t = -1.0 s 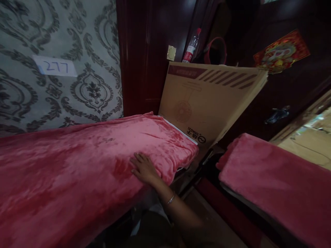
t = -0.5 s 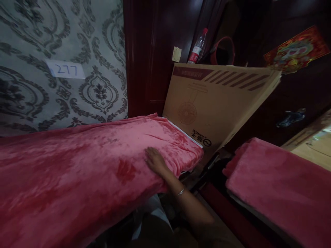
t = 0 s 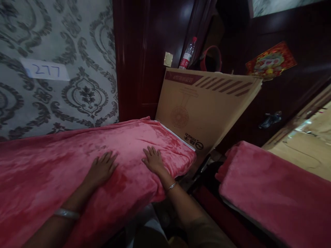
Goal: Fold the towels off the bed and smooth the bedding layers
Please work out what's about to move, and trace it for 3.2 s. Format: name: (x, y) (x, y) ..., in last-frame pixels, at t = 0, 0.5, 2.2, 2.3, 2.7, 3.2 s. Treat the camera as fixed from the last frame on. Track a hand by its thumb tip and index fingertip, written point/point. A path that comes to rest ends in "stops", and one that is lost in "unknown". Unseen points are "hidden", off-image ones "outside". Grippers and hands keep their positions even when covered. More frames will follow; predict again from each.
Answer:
right hand: (142, 160)/(144, 150) (156, 148)/(155, 143) (162, 128)/(163, 127) unknown

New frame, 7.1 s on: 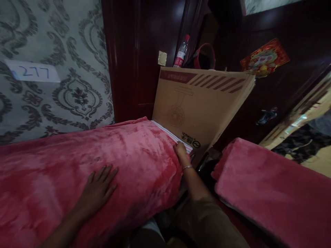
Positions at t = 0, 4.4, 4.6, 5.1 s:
left hand: (114, 184)/(116, 170) outside/(4, 223) outside/(1, 228) outside/(53, 235)

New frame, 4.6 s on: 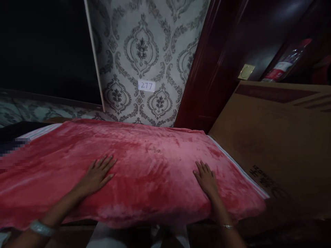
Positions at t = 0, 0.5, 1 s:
left hand: (113, 172)/(116, 161) (126, 202)/(134, 181) (134, 175)/(138, 163)

